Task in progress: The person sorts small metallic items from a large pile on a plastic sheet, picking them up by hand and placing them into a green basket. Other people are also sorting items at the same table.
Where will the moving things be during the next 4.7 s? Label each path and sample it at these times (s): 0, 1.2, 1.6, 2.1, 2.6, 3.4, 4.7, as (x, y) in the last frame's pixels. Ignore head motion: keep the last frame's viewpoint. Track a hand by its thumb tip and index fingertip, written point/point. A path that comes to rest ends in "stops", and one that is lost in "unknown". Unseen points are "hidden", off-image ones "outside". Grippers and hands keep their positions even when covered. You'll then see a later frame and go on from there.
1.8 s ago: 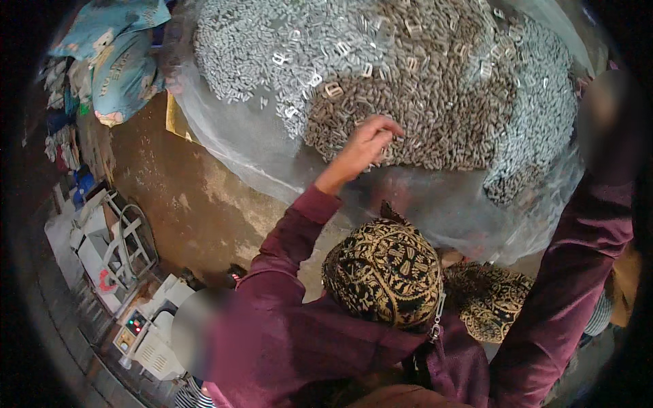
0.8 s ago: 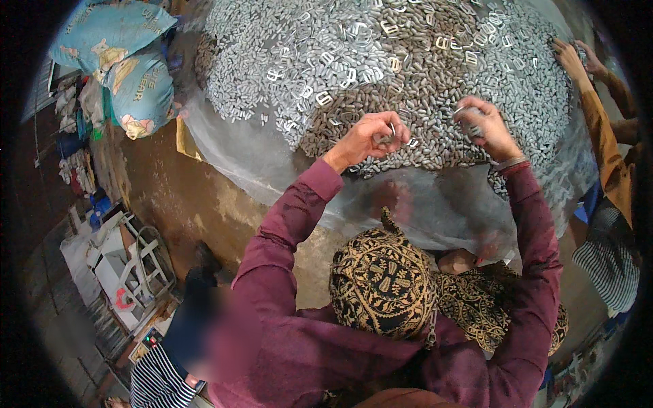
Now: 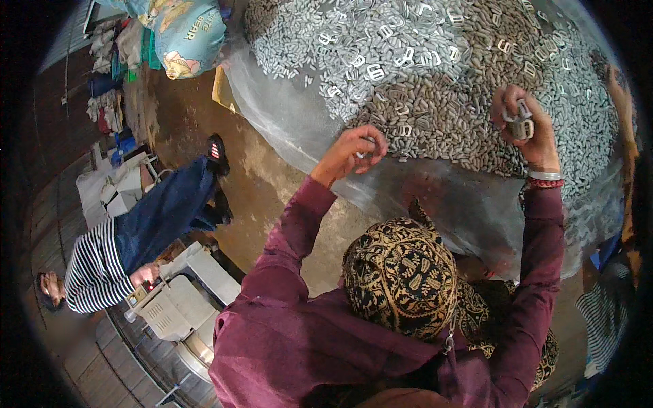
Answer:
bunch of silver metal buckles: (519, 120) hidden (507, 116) (553, 122) (524, 117) (538, 141) hidden
bunch of silver metal buckles: (365, 149) hidden hidden (428, 135) (443, 132) hidden hidden
left hand: (380, 143)/(382, 148) (393, 157)/(402, 144) (415, 148)/(412, 140) (440, 125)/(442, 134) (449, 138)/(445, 133) (517, 79)/(511, 78) (509, 115)/(520, 110)
right hand: (519, 99)/(510, 112) (494, 151)/(479, 126) (502, 109)/(495, 104) (553, 107)/(541, 90) (524, 117)/(529, 108) (548, 132)/(541, 107) (535, 67)/(541, 46)

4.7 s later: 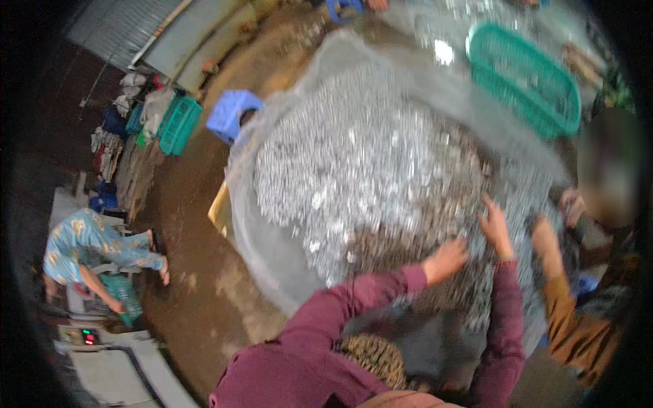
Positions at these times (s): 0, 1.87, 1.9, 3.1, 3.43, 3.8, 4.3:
bunch of silver metal buckles: hidden (439, 263) (440, 261) (462, 265) (467, 266) hidden hidden
left hand: (456, 260)/(465, 253) (425, 255)/(428, 246) (425, 253)/(428, 244) (416, 223)/(419, 225) (413, 233)/(420, 243) (423, 270)/(425, 259) (435, 256)/(443, 247)
right hand: (479, 214)/(484, 195) (440, 253)/(435, 249) (440, 252)/(435, 247) (430, 259)/(423, 251) (461, 253)/(461, 254) (447, 261)/(453, 259) (453, 241)/(463, 231)

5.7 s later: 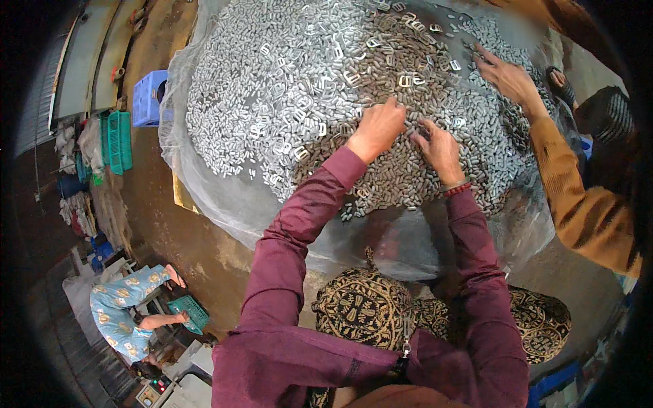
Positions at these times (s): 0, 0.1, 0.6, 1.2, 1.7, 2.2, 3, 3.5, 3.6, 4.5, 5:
bunch of silver metal buckles: hidden hidden hidden (465, 141) (476, 138) (488, 134) (439, 140) (435, 139) (438, 139) (427, 140) (479, 132)
bunch of silver metal buckles: hidden hidden (378, 109) (361, 116) (348, 122) (372, 118) (407, 115) hidden hidden hidden (360, 127)
left hand: (403, 126)/(400, 114) (398, 128)/(395, 118) (374, 86)/(386, 100) (418, 109)/(408, 98) (363, 108)/(375, 104) (381, 109)/(380, 105) (413, 108)/(418, 104) (403, 115)/(410, 106) (402, 121)/(413, 112) (406, 129)/(411, 124) (387, 107)/(388, 113)
right hand: (415, 135)/(420, 119) (419, 130)/(424, 124) (424, 136)/(425, 134) (459, 130)/(460, 130) (439, 125)/(443, 121) (485, 127)/(478, 112) (436, 124)/(430, 123) (427, 124)/(423, 121) (431, 124)/(425, 121) (422, 121)/(414, 122) (471, 119)/(467, 109)

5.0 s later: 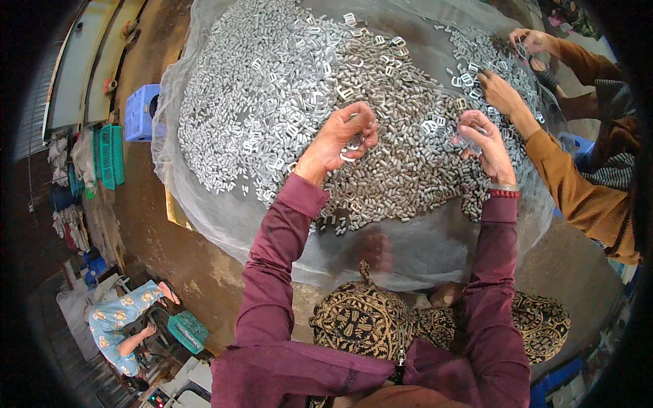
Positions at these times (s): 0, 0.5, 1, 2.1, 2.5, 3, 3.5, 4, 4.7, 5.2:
bunch of silver metal buckles: (470, 141) (471, 137) (471, 134) (467, 135) (451, 140) (431, 147) (425, 135) (423, 108) hidden hidden
bunch of silver metal buckles: (354, 141) (376, 142) hidden (342, 119) (352, 117) (362, 114) (399, 110) hidden hidden hidden
left hand: (380, 120)/(381, 126) (386, 141)/(379, 138) (435, 125)/(437, 122) (364, 96)/(375, 96) (363, 129)/(359, 120) (384, 121)/(380, 120) (416, 104)/(411, 108) (430, 138)/(433, 111) (362, 166)/(386, 132) (402, 157)/(418, 130)
right hand: (462, 129)/(458, 118) (437, 132)/(439, 136) (470, 117)/(466, 115) (472, 121)/(459, 108) (385, 140)/(388, 131) (422, 132)/(425, 134) (439, 125)/(419, 109) (444, 89)/(424, 79) (380, 78)/(392, 56) (426, 151)/(425, 130)

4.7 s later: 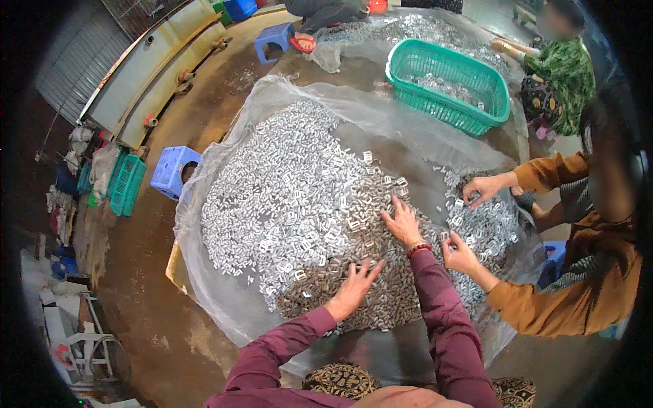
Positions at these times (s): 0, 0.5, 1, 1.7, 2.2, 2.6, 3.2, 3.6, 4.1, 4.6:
bunch of silver metal buckles: hidden hidden hidden hidden (361, 271) (351, 281) (337, 295) (341, 302) (345, 310) hidden
left hand: (358, 282)/(381, 257) (392, 278)/(407, 257) (407, 265)/(412, 261) (374, 274)/(375, 265) (367, 261)/(364, 269) (365, 283)/(362, 277) (345, 308)/(353, 298) (350, 302)/(350, 298) (352, 318)/(351, 315) (368, 298)/(368, 294)
right hand: (384, 211)/(397, 193) (412, 274)/(414, 257) (438, 275)/(425, 267) (407, 261)/(409, 255) (407, 265)/(408, 272) (422, 250)/(405, 257) (392, 292)/(394, 287) (397, 278)/(399, 275) (400, 283)/(404, 282) (400, 263)/(401, 262)

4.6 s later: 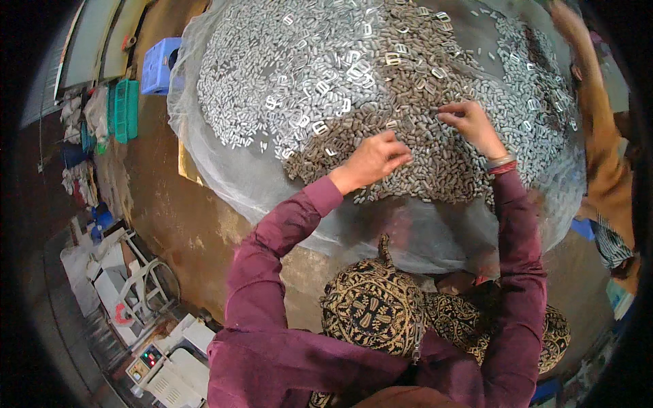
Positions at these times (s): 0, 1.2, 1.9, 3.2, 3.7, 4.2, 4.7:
bunch of silver metal buckles: hidden (397, 137) (367, 135) (354, 134) (364, 132) (381, 124) (394, 119)
bunch of silver metal buckles: hidden (501, 130) (491, 117) hidden (460, 132) (459, 141) (444, 136)
left hand: (405, 158)/(404, 152) (409, 133)/(417, 127) (376, 128)/(385, 128) (373, 142)/(369, 140) (367, 113)/(375, 128) (410, 143)/(407, 131) (414, 121)/(409, 117)
right hand: (444, 115)/(443, 114) (504, 107)/(496, 116) (491, 106)/(485, 108) (408, 151)/(410, 148) (457, 107)/(454, 129) (448, 128)/(432, 116) (434, 123)/(428, 122)

